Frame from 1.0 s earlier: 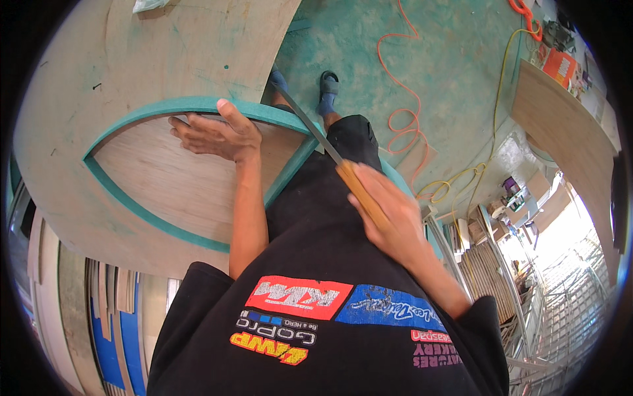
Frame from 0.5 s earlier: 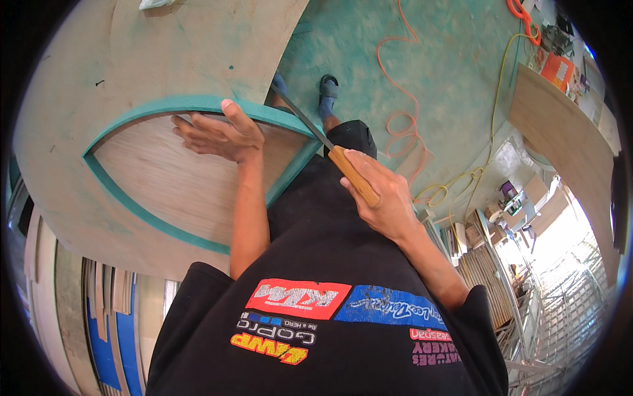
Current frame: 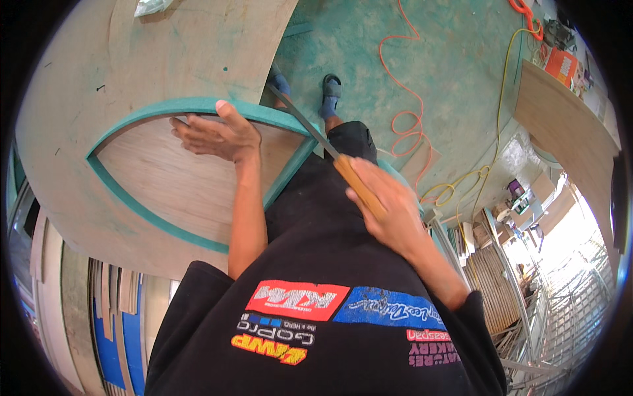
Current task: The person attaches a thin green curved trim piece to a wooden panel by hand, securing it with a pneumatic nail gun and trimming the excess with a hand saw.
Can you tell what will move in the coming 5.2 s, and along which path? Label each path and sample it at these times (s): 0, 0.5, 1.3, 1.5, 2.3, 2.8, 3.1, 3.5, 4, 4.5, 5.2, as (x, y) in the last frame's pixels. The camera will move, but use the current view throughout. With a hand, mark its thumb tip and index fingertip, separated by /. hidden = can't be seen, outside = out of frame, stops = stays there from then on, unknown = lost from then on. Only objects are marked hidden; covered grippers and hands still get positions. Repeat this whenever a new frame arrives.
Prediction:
hand saw with wooden handle: (335, 156) (354, 176) (357, 174) (353, 175) (359, 182) (352, 179) (332, 157) (331, 155) (339, 164) (354, 181) (331, 152)
left hand: (221, 101)/(186, 110) (221, 100)/(187, 108) (221, 100)/(189, 108) (222, 100)/(189, 107) (288, 129)/(304, 120) (282, 129)/(300, 116) (280, 132)/(301, 121) (279, 128)/(297, 120) stops
right hand: (354, 193)/(355, 161) (373, 216)/(375, 186) (376, 214)/(380, 185) (373, 218)/(377, 186) (376, 221)/(380, 191) (364, 217)/(371, 190) (348, 190)/(351, 163) (344, 191)/(348, 165) (354, 201)/(358, 172) (365, 215)/(369, 188) (344, 187)/(346, 160)

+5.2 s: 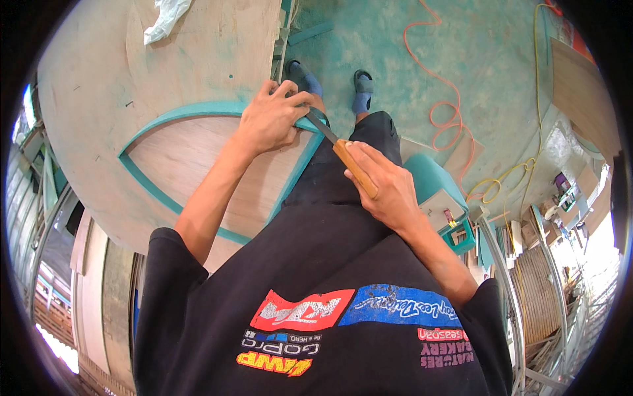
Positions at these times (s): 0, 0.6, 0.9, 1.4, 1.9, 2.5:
hand saw with wooden handle: (335, 142) (355, 163) (336, 142) (336, 142) (342, 147) (365, 172)
right hand: (353, 176)/(351, 148) (372, 201)/(371, 170) (354, 174)/(353, 146) (354, 176)/(352, 148) (361, 181)/(360, 154) (379, 203)/(380, 177)

